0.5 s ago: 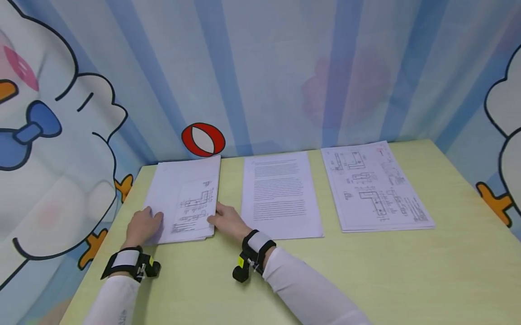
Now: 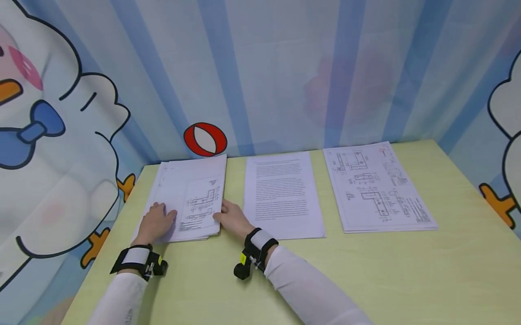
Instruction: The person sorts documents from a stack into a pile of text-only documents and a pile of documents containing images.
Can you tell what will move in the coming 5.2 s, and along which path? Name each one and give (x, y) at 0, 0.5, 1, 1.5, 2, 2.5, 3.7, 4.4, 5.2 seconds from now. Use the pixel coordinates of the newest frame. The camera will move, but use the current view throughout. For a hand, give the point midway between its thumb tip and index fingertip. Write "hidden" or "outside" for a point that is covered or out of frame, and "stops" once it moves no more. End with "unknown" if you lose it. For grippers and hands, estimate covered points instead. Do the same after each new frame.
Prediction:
sheet with small technical drawing: (190, 196) (199, 195) (203, 194) (210, 185) (226, 176) (259, 172) (360, 174) (374, 186) (374, 186)
left hand: (175, 204) (184, 203) (189, 201) (185, 192) (202, 185) (233, 180) (320, 187) (323, 197) (238, 180)
right hand: (217, 203) (224, 196) (233, 195) (244, 189) (267, 179) (299, 175) (390, 171) (395, 173) (301, 169)

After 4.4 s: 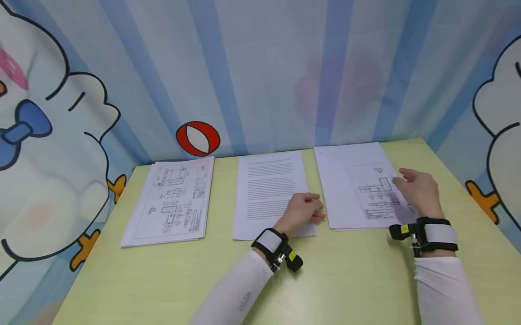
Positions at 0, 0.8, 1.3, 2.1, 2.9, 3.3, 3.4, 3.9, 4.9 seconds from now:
document with dense technical drawings: (173, 200) (173, 200) (173, 200) (177, 198) (193, 197) (197, 187) (201, 181) (233, 163) (327, 161)
left hand: (315, 196) (230, 179) (171, 196) (167, 205) (181, 206) (178, 200) (177, 196) (211, 178) (292, 170)
right hand: (385, 171) (293, 168) (242, 186) (214, 202) (216, 203) (227, 194) (231, 189) (267, 172) (353, 166)

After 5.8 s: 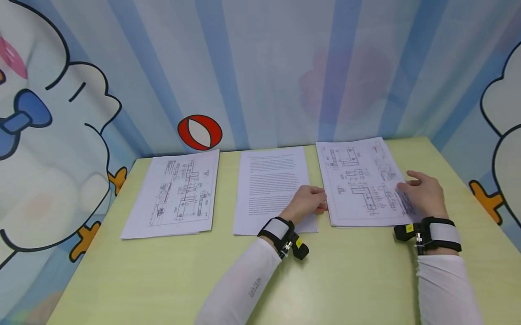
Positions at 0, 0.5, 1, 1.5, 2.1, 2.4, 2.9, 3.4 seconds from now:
technical drawing with red lines: (177, 193) (177, 193) (177, 193) (177, 193) (177, 193) (185, 191) (199, 185) (226, 161)
left hand: (321, 190) (306, 182) (246, 166) (185, 172) (164, 198) (171, 197) (183, 192) (197, 175)
right hand: (393, 175) (380, 163) (316, 159) (262, 167) (219, 195) (212, 197) (226, 191) (254, 175)

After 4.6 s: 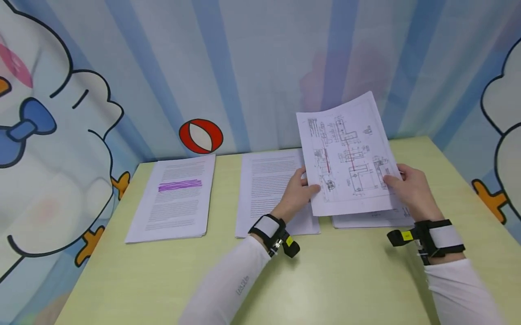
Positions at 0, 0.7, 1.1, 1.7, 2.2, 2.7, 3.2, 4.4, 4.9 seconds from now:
text document with purple highlighting: (177, 197) (177, 197) (177, 197) (177, 197) (177, 197) (177, 197) (177, 197) (194, 194) (202, 174)

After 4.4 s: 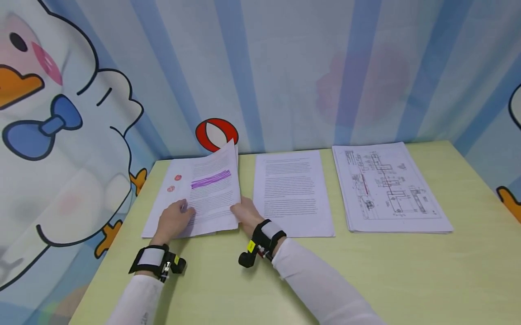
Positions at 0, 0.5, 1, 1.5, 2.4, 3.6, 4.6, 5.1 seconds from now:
text document with purple highlighting: (208, 192) (218, 172) (258, 164) (297, 189) (300, 197) stops
technical drawing with red stamps: (173, 185) (173, 185) (173, 185) (173, 185) (173, 185) (173, 185) (198, 195) (201, 193)
left hand: (194, 201) (190, 186) (228, 178) (261, 192) (248, 188) (174, 197) (180, 206) (188, 205)
right hand: (231, 200) (244, 183) (285, 172) (320, 186) (306, 179) (228, 193) (229, 198) (227, 198)

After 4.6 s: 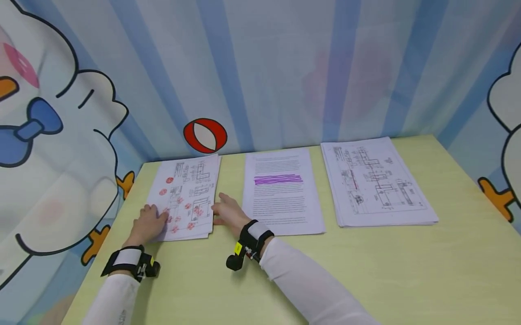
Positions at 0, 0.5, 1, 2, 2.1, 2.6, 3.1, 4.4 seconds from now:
technical drawing with red stamps: (184, 196) (188, 194) (190, 189) (232, 157) (246, 156) (292, 148) (354, 160) (374, 181)
left hand: (169, 208) (177, 207) (175, 203) (214, 172) (224, 171) (267, 168) (315, 178) (319, 174)
right hand: (219, 198) (217, 198) (225, 195) (272, 170) (280, 167) (325, 160) (380, 168) (374, 170)

